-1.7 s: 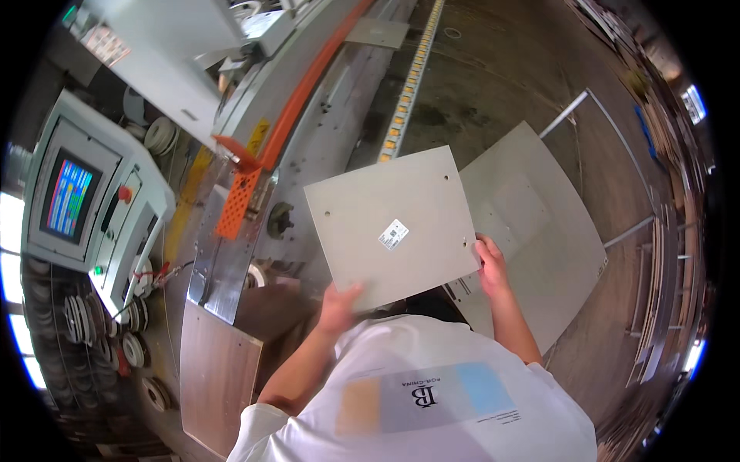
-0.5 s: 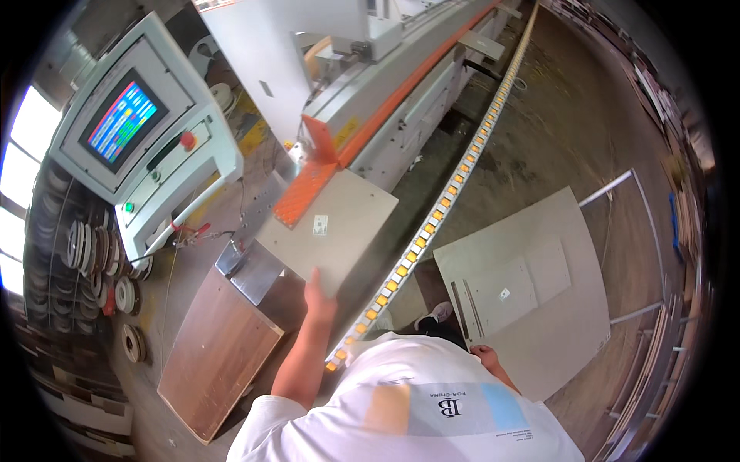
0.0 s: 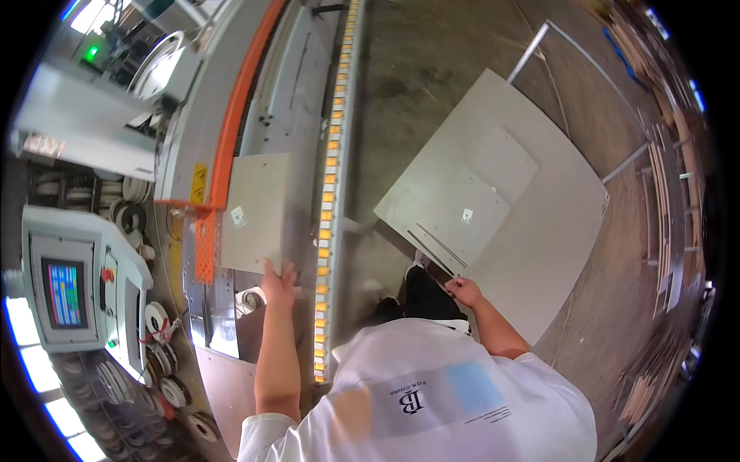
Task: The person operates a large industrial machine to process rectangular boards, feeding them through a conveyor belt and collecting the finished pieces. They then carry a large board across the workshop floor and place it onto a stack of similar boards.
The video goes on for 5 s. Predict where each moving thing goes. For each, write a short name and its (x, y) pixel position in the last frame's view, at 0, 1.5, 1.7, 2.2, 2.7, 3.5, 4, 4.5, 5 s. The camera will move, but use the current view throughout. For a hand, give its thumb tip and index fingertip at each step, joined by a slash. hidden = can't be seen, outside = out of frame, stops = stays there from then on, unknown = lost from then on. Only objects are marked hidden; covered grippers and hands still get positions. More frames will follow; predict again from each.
small square beige board: (254, 214) (292, 65) (292, 65) (292, 65) (292, 65) (292, 65) hidden hidden hidden
small square beige board: (454, 217) (475, 228) (474, 235) (422, 210) (290, 268) (242, 281) (254, 225) (364, 81) (364, 81)
small square beige board: hidden (464, 207) (464, 207) (464, 207) (464, 207) (464, 207) (464, 207) (464, 207) (452, 237)
left hand: (269, 260)/(279, 258) (323, 268)/(305, 266) (327, 265)/(310, 265) (381, 280)/(386, 271) (315, 323)/(316, 313) (266, 315)/(275, 305) (263, 271)/(279, 265) (326, 257)/(307, 253) (320, 262)/(304, 255)
right hand: (447, 285)/(449, 287) (477, 260)/(480, 270) (473, 258)/(473, 264) (437, 264)/(437, 250) (375, 299)/(373, 298) (432, 284)/(433, 284) (449, 284)/(450, 286) (463, 262)/(466, 269) (469, 241)/(484, 255)

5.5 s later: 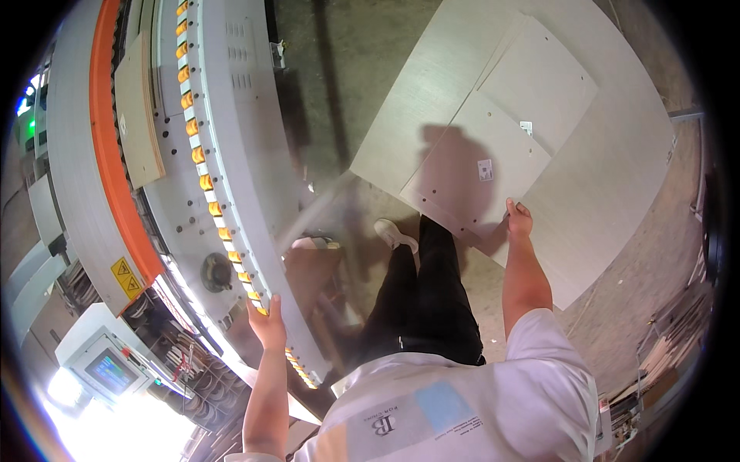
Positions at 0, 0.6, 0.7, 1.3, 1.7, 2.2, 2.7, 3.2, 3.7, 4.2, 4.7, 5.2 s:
small square beige board: (476, 167) (477, 164) (478, 162) (473, 225) (342, 333) (221, 360) (207, 358) (181, 330) (24, 253) stops
long beige board: (538, 87) (538, 87) (538, 87) (538, 87) (538, 87) (538, 87) (538, 87) (538, 87) (538, 87) (509, 134) (517, 142) (470, 262)
left hand: (275, 297)/(259, 289) (276, 295)/(260, 287) (275, 296)/(259, 287) (282, 290)/(259, 282) (340, 369)/(344, 338) (285, 355)/(285, 337) (263, 333)/(270, 319) (255, 299)/(242, 290) (291, 311)/(270, 301) (285, 316)/(262, 311) (316, 318)/(286, 307) (427, 332)/(429, 319)
right hand: (505, 200)/(512, 207) (483, 216)/(503, 218) (478, 220)/(507, 219) (474, 258)/(474, 260) (398, 334)/(398, 306) (359, 328)/(363, 325) (415, 301)/(424, 296) (438, 306)/(445, 306) (462, 270)/(466, 278) (475, 219)/(475, 224) (477, 236)/(469, 243) (454, 310)/(444, 316)

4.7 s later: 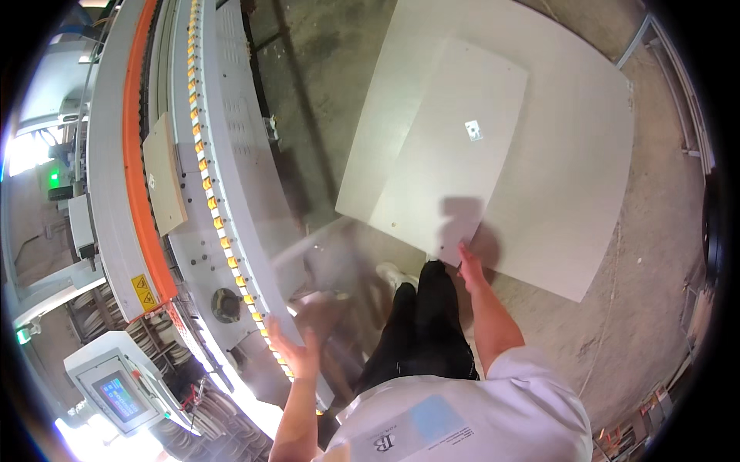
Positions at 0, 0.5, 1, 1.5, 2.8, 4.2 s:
long beige board: (460, 144) (412, 221) (346, 331) (278, 369) (243, 351) (112, 195)
long beige board: hidden (478, 86) (478, 86) (478, 86) (478, 86) (467, 148)
left hand: (310, 330)/(280, 317) (403, 316)/(403, 305) (310, 419)/(311, 408) (317, 429)/(319, 424) (282, 361)/(254, 351) (300, 343)/(283, 333)
right hand: (460, 245)/(457, 256) (436, 302)/(429, 312) (458, 274)/(435, 269) (304, 358)/(305, 347) (447, 326)/(449, 319) (473, 231)/(474, 238)

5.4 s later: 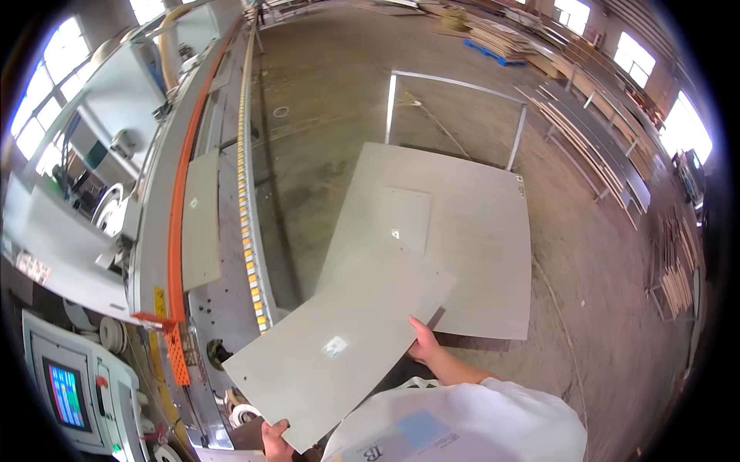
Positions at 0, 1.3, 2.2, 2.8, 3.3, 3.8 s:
long beige board: (341, 341) (228, 436) (221, 428) (216, 396) (177, 228) (177, 228)
long beige board: (402, 224) (402, 224) (402, 224) (402, 224) (402, 224) (395, 260)
left hand: (288, 420)/(288, 403) (285, 440)/(259, 434) (276, 430)/(251, 424) (260, 400)/(236, 391) (283, 358)/(261, 345) (283, 358)/(255, 344)
right hand: (407, 320)/(393, 320) (276, 390)/(279, 390) (417, 356)/(411, 353) (419, 356)/(422, 356) (409, 344)/(416, 346) (404, 314)/(420, 316)

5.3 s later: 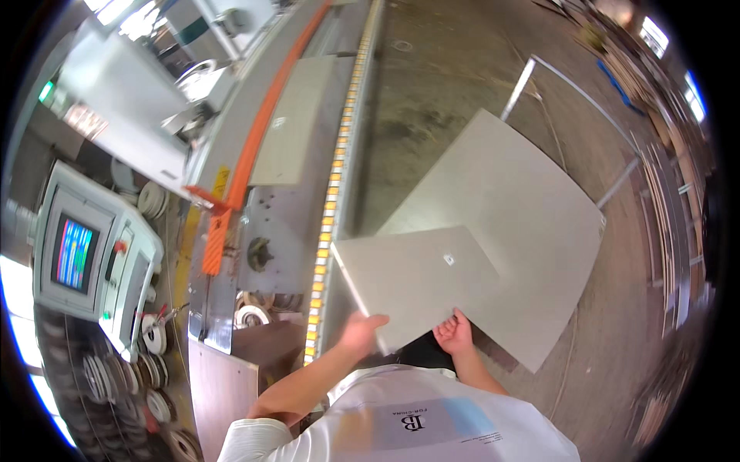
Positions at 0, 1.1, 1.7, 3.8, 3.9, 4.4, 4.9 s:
long beige board: (416, 283) (229, 345) (235, 332) (246, 242) stops
air blow gun with red handle: (160, 318) (160, 318) (160, 318) (154, 324) (155, 314) (390, 260) (481, 280)
left hand: (383, 321)/(388, 309) (265, 398)/(246, 396) (283, 351)/(267, 335) (157, 331)/(153, 325) (162, 317)/(152, 306) (389, 276)/(375, 268) (483, 294)/(471, 286)
right hand: (457, 313)/(452, 317) (289, 299)/(292, 304) (459, 342)/(463, 344) (457, 364)/(459, 359) (455, 362)/(458, 357) (486, 383)/(484, 383) (487, 394)/(488, 388)

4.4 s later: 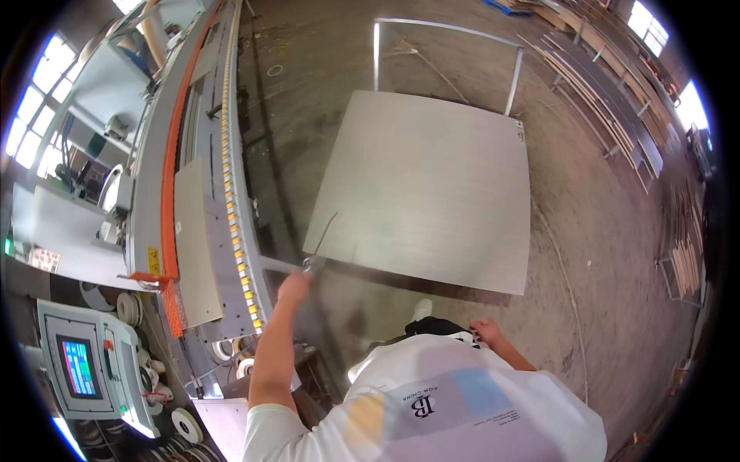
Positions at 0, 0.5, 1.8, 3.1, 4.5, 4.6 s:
air blow gun with red handle: (312, 261) (408, 237) (327, 245) (237, 378) hidden hidden
left hand: (310, 274)/(299, 274) (405, 249)/(393, 247) (334, 261)/(325, 261) (245, 392)/(238, 384) (456, 368)/(457, 357) (466, 372)/(468, 363)
right hand: (469, 327)/(468, 327) (478, 336)/(477, 331) (481, 325)/(475, 330) (378, 283)/(386, 296) (483, 351)/(476, 356) (501, 358)/(492, 362)

